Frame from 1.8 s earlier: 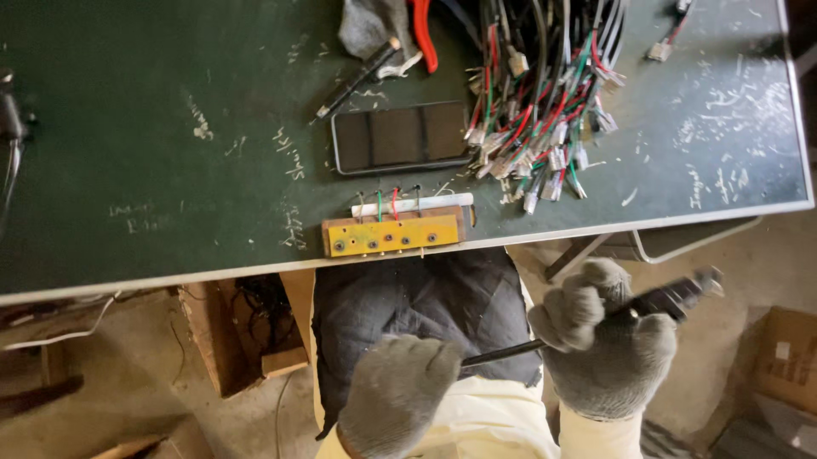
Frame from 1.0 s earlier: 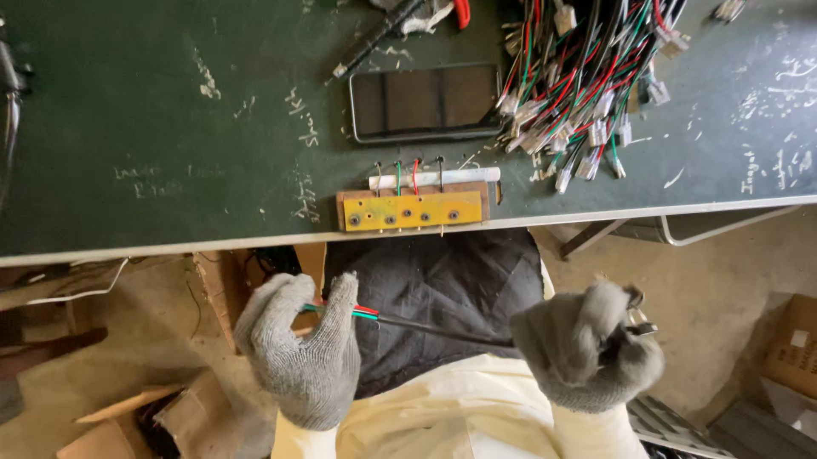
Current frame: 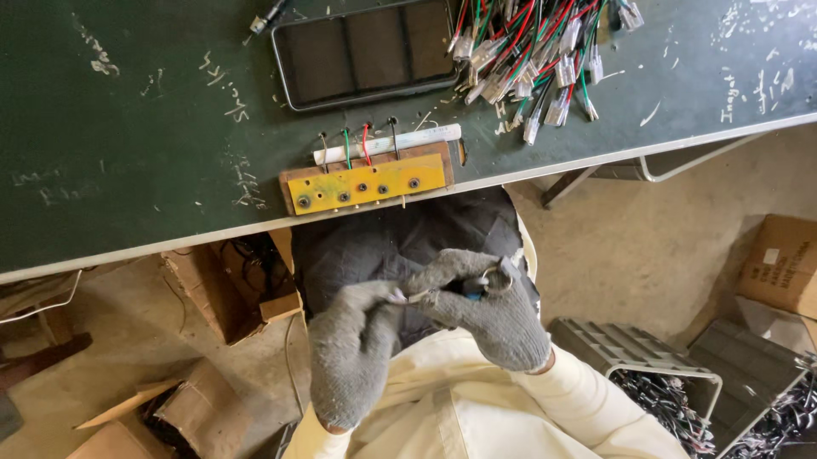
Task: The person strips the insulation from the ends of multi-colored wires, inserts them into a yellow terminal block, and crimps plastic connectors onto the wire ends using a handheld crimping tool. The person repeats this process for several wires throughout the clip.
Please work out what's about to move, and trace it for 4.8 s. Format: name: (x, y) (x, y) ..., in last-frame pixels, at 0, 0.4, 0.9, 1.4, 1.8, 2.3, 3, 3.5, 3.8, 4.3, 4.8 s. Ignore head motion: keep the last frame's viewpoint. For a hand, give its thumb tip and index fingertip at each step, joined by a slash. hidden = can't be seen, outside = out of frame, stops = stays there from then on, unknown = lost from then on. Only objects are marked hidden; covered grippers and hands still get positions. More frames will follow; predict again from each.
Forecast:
right hand: (422, 301)/(418, 290) (437, 281)/(433, 273) (441, 257)/(431, 255) (413, 294)/(411, 279) (414, 295)/(416, 279) (422, 301)/(423, 285) (420, 309)/(420, 283) (414, 310)/(413, 294) (419, 305)/(422, 289) (410, 309)/(412, 290) (416, 305)/(415, 291)

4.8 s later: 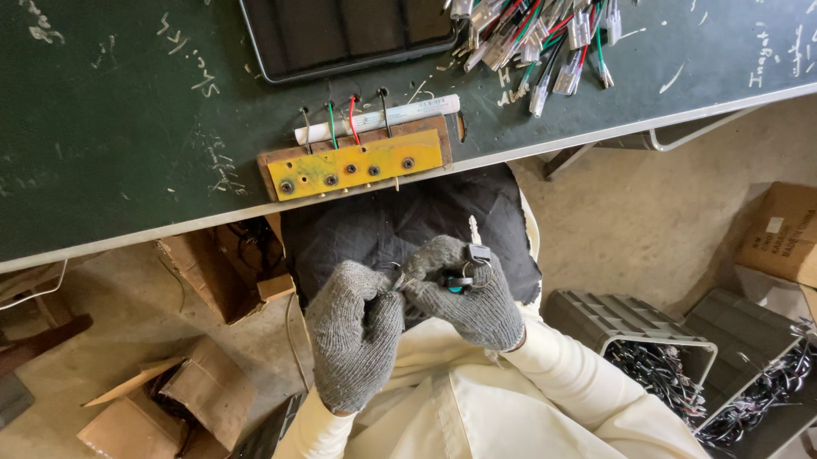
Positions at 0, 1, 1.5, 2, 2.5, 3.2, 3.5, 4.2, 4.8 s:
black key switch with cable and colored wires: (446, 282) (430, 241) (424, 220) (419, 217) stops
left hand: (390, 290)/(382, 291) (369, 263)/(365, 258) (364, 236)/(357, 239) (365, 211)/(355, 225) (369, 208)/(360, 219) (331, 214)/(328, 237) (326, 205)/(321, 222) (351, 210)/(344, 221) (326, 214)/(316, 216)
right hand: (413, 292)/(412, 276) (413, 225)/(399, 222) (401, 199)/(388, 212) (396, 200)/(390, 202) stops

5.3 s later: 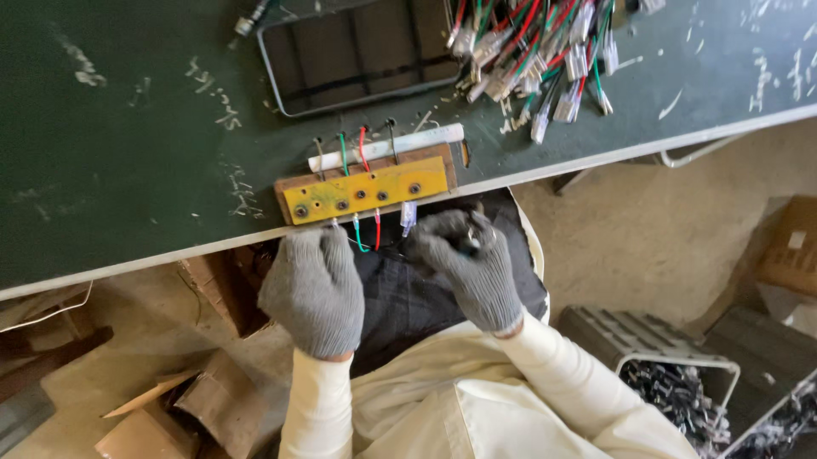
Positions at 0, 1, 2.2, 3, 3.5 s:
black key switch with cable and colored wires: (424, 247) (407, 288) (418, 291) (434, 326) hidden
left hand: (337, 223)/(330, 237) (437, 361)/(425, 345) (402, 333)/(391, 322) (419, 422)/(371, 353) (521, 232)/(507, 184)
right hand: (421, 243)/(419, 234) (402, 361)/(393, 340) (400, 314)/(383, 270) (469, 413)/(466, 394) (684, 410)/(736, 231)

